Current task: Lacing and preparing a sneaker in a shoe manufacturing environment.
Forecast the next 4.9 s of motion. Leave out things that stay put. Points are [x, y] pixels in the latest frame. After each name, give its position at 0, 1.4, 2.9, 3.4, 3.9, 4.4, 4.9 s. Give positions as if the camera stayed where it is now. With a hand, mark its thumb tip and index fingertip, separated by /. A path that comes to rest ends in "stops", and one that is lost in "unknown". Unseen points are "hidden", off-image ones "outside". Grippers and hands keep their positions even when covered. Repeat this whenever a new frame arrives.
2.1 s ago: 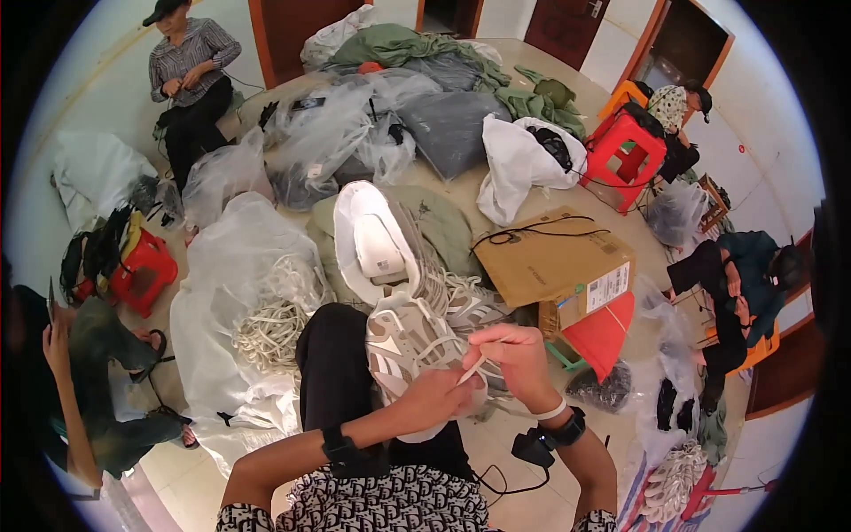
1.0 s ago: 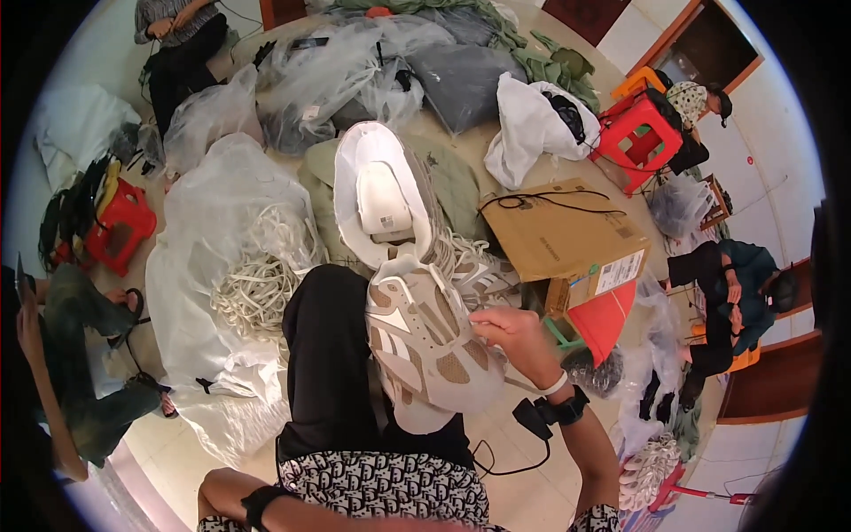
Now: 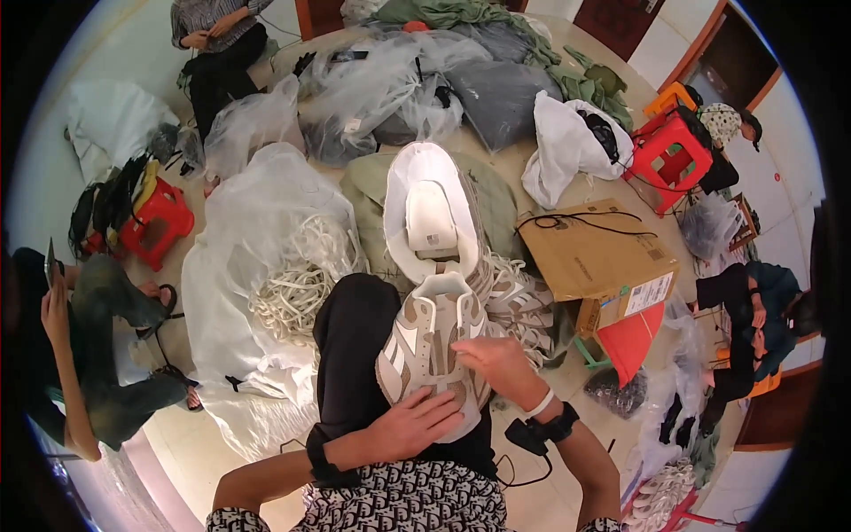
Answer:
left hand: [433, 432]/[459, 415] [454, 382]/[452, 379] [466, 441]/[469, 404] [464, 441]/[467, 405] [462, 443]/[468, 406] [461, 443]/[470, 406] [454, 445]/[463, 411]
right hand: [463, 362]/[460, 351] [471, 385]/[466, 376] [471, 374]/[472, 371] [467, 376]/[468, 376] [471, 374]/[470, 373] [462, 375]/[461, 372] [445, 389]/[444, 379]

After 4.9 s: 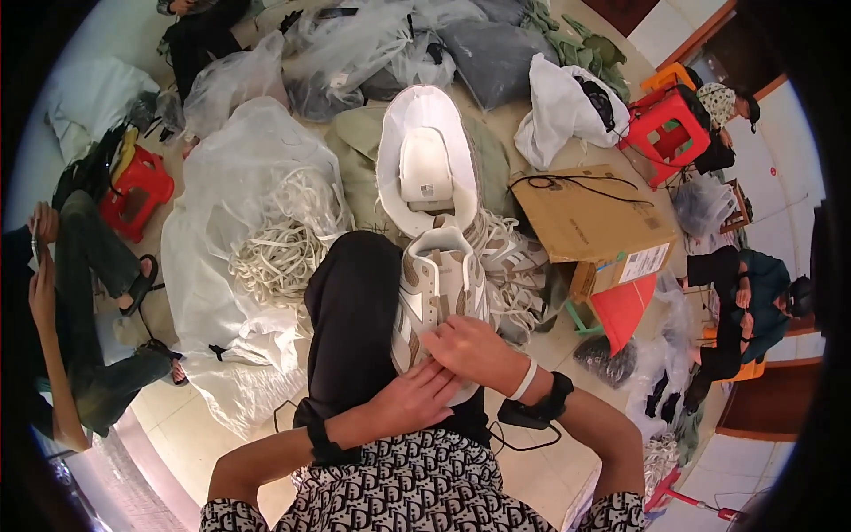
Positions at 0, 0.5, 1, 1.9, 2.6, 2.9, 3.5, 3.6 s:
flat off-white shoelace: [433, 346] [428, 343] [425, 344] [428, 342] [440, 339] [446, 338] [464, 335] [464, 336]
left hand: [449, 412]/[459, 376] [448, 409]/[461, 376] [447, 408]/[461, 373] [447, 411]/[461, 377] [446, 405]/[460, 372] [432, 350]/[432, 325] [441, 348]/[448, 340] [445, 345]/[448, 339]
right hand: [441, 352]/[439, 341] [429, 343]/[416, 318] [431, 337]/[423, 319] [429, 341]/[414, 313] [431, 341]/[422, 314] [459, 327]/[446, 294] [484, 333]/[476, 306] [483, 334]/[475, 308]

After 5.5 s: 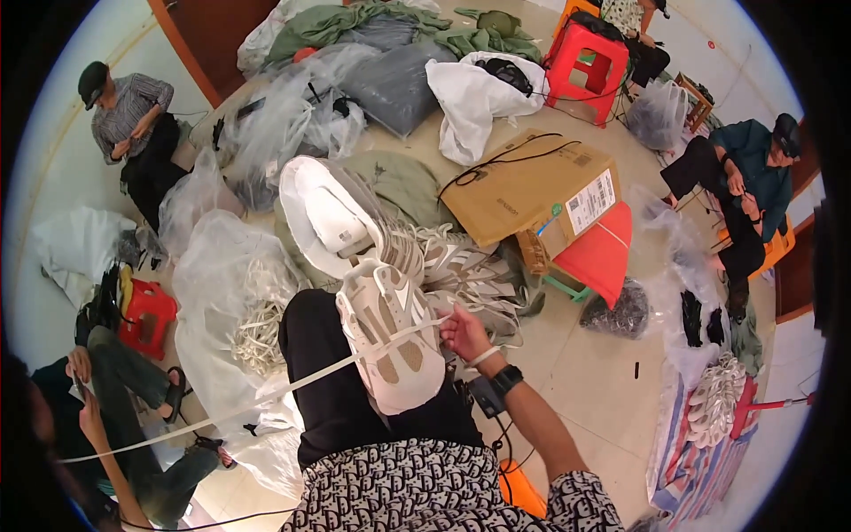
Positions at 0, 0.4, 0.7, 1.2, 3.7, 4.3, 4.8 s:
beige and white sneaker upper: [390, 336] [391, 338] [388, 349] [387, 489] [195, 515] [387, 338] [376, 343]
flat off-white shoelace: [386, 346] [392, 342] [399, 346] [407, 487] [194, 514] [389, 351] [372, 366]
right hand: [455, 306]/[440, 313] [560, 248]/[554, 245] [668, 185]/[660, 171] unknown

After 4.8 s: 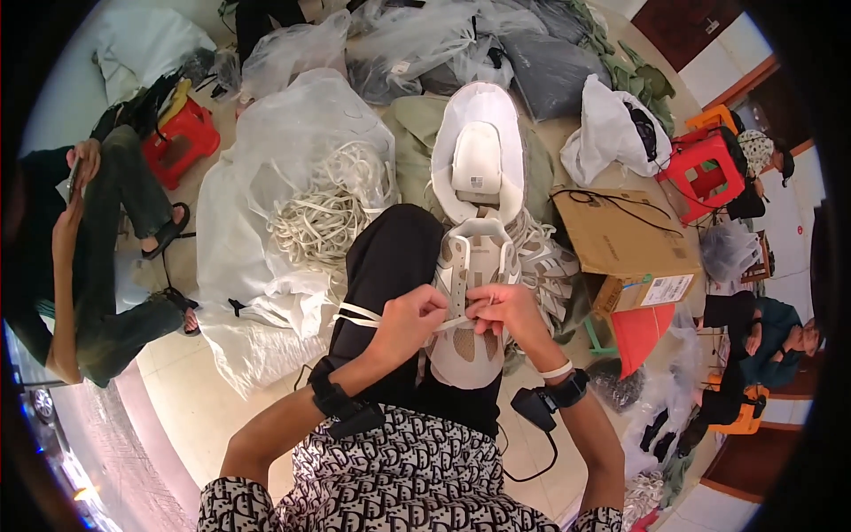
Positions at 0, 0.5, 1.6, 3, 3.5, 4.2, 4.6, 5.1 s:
left hand: [443, 313]/[442, 309] [437, 310]/[439, 307] [443, 335]/[453, 332] [451, 320]/[449, 318] [452, 315]/[453, 312] [439, 310]/[442, 303] [441, 317]/[441, 307] [446, 313]/[454, 300]

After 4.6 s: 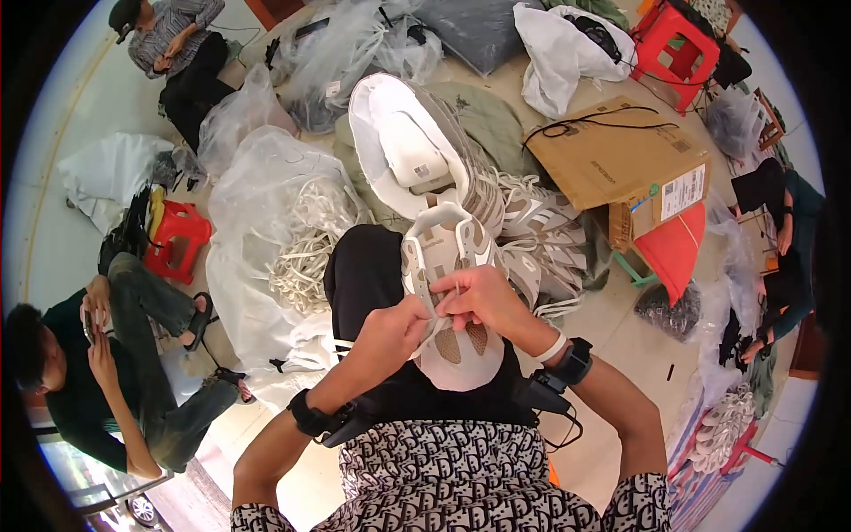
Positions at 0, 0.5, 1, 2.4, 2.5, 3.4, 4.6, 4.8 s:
beige and white sneaker upper: [452, 295] [455, 293] [464, 298] [477, 311] [476, 316] [455, 292] stops
flat off-white shoelace: [436, 323] [438, 324] [453, 318] [472, 308] [474, 308] [449, 320] [480, 308] [468, 312]
left hand: [423, 323]/[421, 313] [427, 317]/[434, 301] [448, 318]/[435, 303] [456, 305]/[446, 300] [453, 306]/[444, 302] [437, 328]/[430, 315] [464, 268]/[467, 277] [458, 267]/[464, 275]
right hand: [446, 305]/[435, 293] [449, 299]/[439, 291] [471, 285]/[461, 283] [476, 295]/[484, 297] [474, 299]/[477, 299] [465, 294]/[467, 293] [507, 313]/[504, 307] [496, 308]/[493, 305]

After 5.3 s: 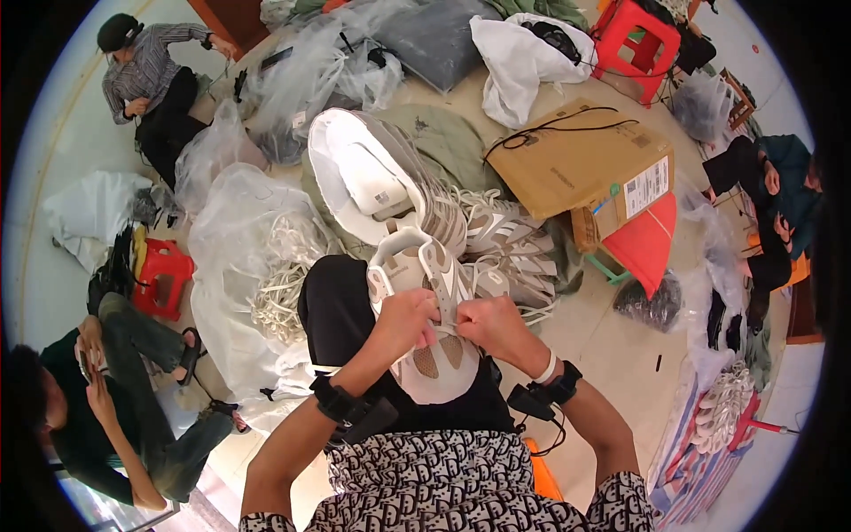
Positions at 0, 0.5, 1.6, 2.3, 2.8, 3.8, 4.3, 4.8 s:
left hand: [431, 301]/[438, 309] [437, 301]/[444, 306] [440, 304]/[451, 299] [446, 311]/[457, 308] [441, 315]/[446, 308] [448, 319]/[447, 313] [443, 315]/[440, 311] [434, 310]/[434, 308]
right hand: [461, 325]/[467, 326] [459, 323]/[467, 323] [465, 325]/[468, 323] [461, 318]/[449, 292] [463, 321]/[469, 309] stops

